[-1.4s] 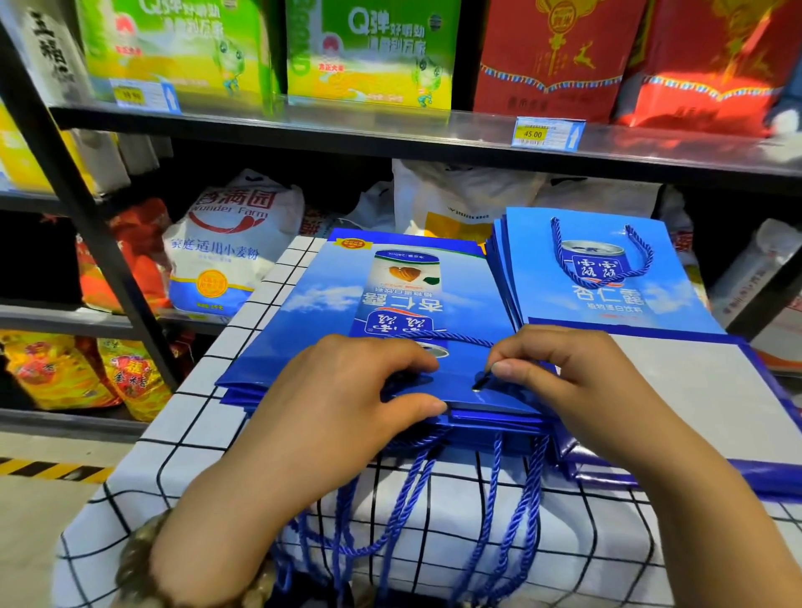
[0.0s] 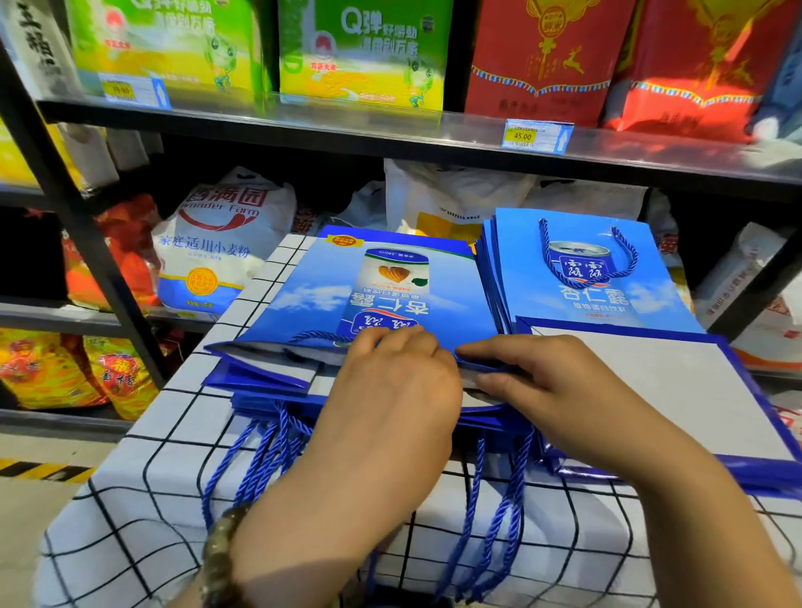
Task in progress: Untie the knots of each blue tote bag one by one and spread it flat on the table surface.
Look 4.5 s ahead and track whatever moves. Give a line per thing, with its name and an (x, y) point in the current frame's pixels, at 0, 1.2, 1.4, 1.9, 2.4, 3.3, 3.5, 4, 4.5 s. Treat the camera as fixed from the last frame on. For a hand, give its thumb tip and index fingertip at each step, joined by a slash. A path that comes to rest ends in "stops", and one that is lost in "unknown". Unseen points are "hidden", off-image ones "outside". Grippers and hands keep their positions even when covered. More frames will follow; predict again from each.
blue almond-drink tote bag with rope handles: (380, 307) (380, 305) (383, 298) (396, 30) (395, 293) (403, 292) (405, 292) (420, 298) (461, 282)
left hand: (430, 432)/(438, 411) (448, 373)/(446, 353) (442, 368)/(451, 316) (324, 153)/(360, 80) (454, 427)/(418, 331) (469, 363)/(464, 360) (527, 416)/(483, 379) (378, 259)/(369, 289) (365, 204)/(384, 205)
right hand: (473, 368)/(445, 344) (454, 394)/(428, 365) (471, 360)/(447, 345) (343, 306)/(353, 196) (401, 395)/(382, 326) (510, 346)/(528, 347) (485, 319)/(507, 296) (457, 361)/(472, 379) (321, 316)/(359, 351)

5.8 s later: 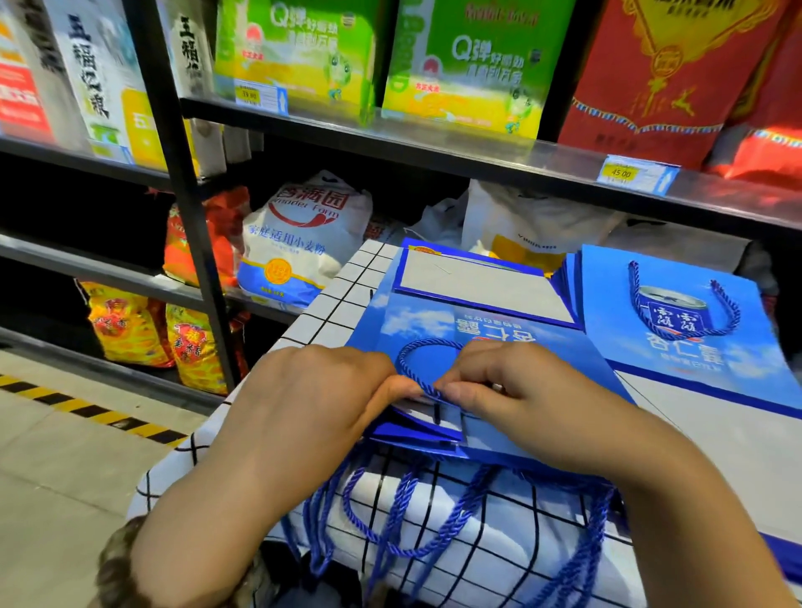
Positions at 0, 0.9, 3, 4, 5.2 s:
blue almond-drink tote bag with rope handles: (470, 330) (489, 332) (577, 122) (698, 381) (711, 380)
left hand: (420, 376)/(379, 405) (423, 432)/(411, 451) outside (665, 328)/(668, 294) (543, 372)/(494, 313)
right hand: (430, 388)/(428, 407) (457, 399)/(436, 404) (678, 138)/(748, 53) (712, 347)/(733, 315) (522, 364)/(517, 328)

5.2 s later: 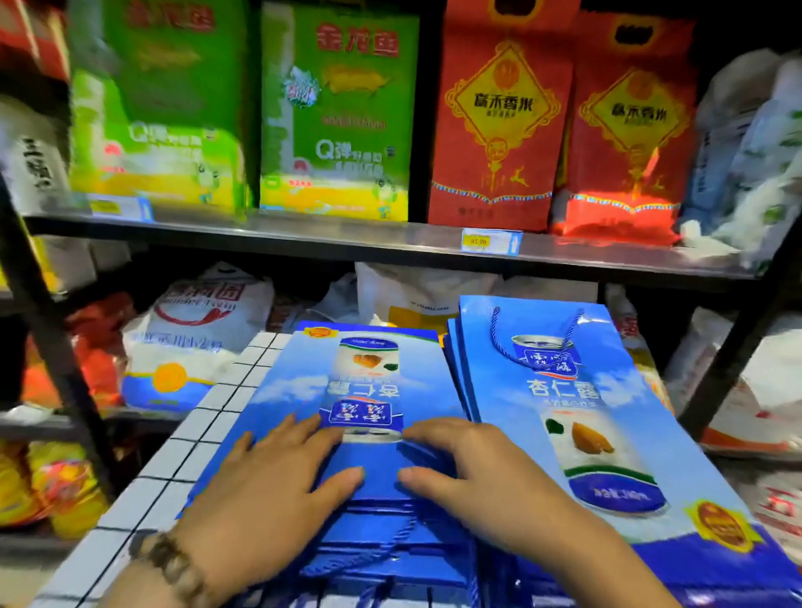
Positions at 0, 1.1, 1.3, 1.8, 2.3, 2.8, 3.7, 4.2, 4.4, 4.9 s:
blue almond-drink tote bag with rope handles: (357, 401) (342, 432) (350, 438) (377, 422) (356, 434) (357, 430) (356, 424) (351, 444) (350, 444) (363, 442)
left hand: (393, 476)/(365, 404) (363, 520)/(357, 532) (306, 413)/(325, 413) (315, 403)/(335, 372) outside/(271, 558) (253, 592)/(250, 550) (241, 576)/(227, 597) (240, 579)/outside (249, 603)/outside (293, 500)/(269, 479)
right hand: (389, 461)/(389, 416) (369, 497)/(370, 495) (347, 535)/(371, 540) (238, 522)/(269, 543) (278, 539)/(275, 549) (262, 531)/(260, 539) (272, 523)/(249, 551) (299, 544)/(260, 540) (301, 547)/(270, 551) (292, 593)/(297, 582)

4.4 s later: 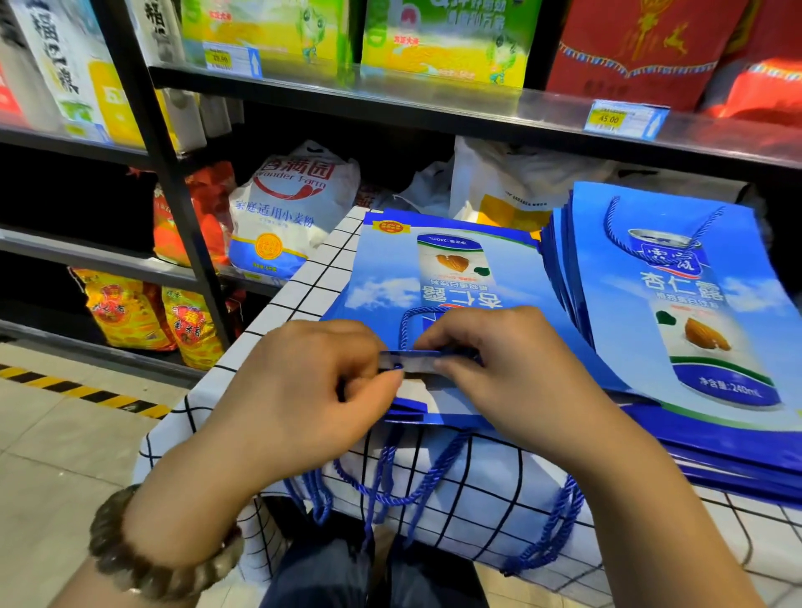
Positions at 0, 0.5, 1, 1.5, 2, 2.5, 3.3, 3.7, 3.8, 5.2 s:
blue almond-drink tote bag with rope handles: (455, 301) (466, 303) (479, 297) (464, 92) (443, 280) (440, 286) (454, 285) (422, 281) (424, 280) (417, 287)
left hand: (398, 377)/(347, 396) (413, 328)/(399, 303) (327, 274)/(328, 325) (519, 313)/(500, 172) (475, 374)/(487, 297) (409, 317)/(435, 294) (455, 240)/(465, 209) (550, 342)/(505, 372) (551, 317)/(518, 353) (488, 354)/(482, 332)
right hand: (426, 358)/(402, 355) (424, 384)/(428, 378) (406, 347)/(407, 351) (612, 174)/(627, 144) (574, 306)/(610, 337) (449, 360)/(438, 322) (462, 314)/(477, 367) (527, 221)/(526, 283) (526, 229)/(526, 291) (510, 330)/(519, 345)

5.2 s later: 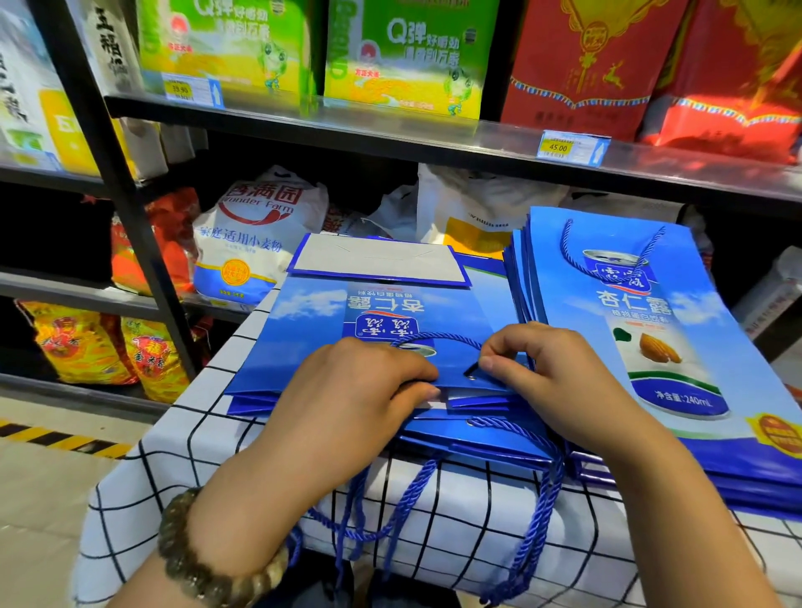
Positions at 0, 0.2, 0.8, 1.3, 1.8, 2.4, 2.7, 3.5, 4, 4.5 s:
blue almond-drink tote bag with rope handles: (380, 317) (380, 317) (381, 310) (384, 312) (385, 315) (370, 314) (378, 306) (408, 192) (446, 46) (669, 306)
left hand: (449, 383)/(445, 359) (447, 379)/(445, 365) (438, 338)/(430, 346) (449, 424)/(432, 408) (466, 358)/(436, 380) (451, 334)/(443, 321) (472, 338)/(450, 342) unknown
right hand: (472, 355)/(480, 371) (477, 352)/(483, 370) (458, 362)/(463, 382) (471, 367)/(450, 377) (478, 377)/(496, 385) (476, 399)/(498, 410) (441, 432)/(418, 368) unknown

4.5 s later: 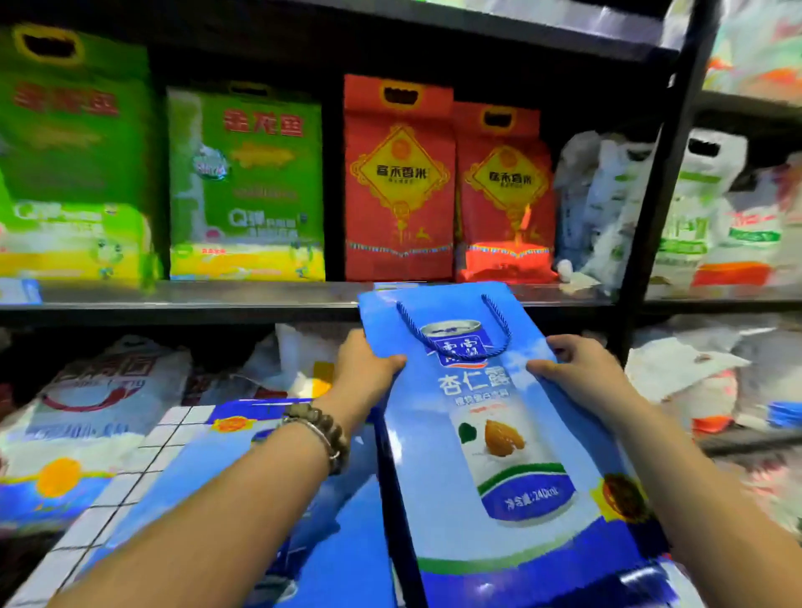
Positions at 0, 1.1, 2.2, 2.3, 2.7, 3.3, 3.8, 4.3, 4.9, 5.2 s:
blue almond-drink tote bag with rope handles: (489, 424) (488, 494) (483, 448) stops
blue almond-drink tote bag with rope handles: (320, 514) (320, 514) (216, 551) (217, 553) (176, 580) (198, 579) (168, 587) (163, 577) (139, 603) outside
left hand: (406, 359)/(401, 347) (451, 410)/(440, 372) (252, 576)/(252, 519) (250, 581)/(250, 521) outside (245, 537)/(264, 497) (224, 501)/(237, 485) outside/(118, 601) outside outside
right hand: (525, 366)/(531, 350) (452, 458)/(477, 416) outside outside outside/(233, 599) outside (179, 593)/outside (152, 527)/(150, 562) outside outside

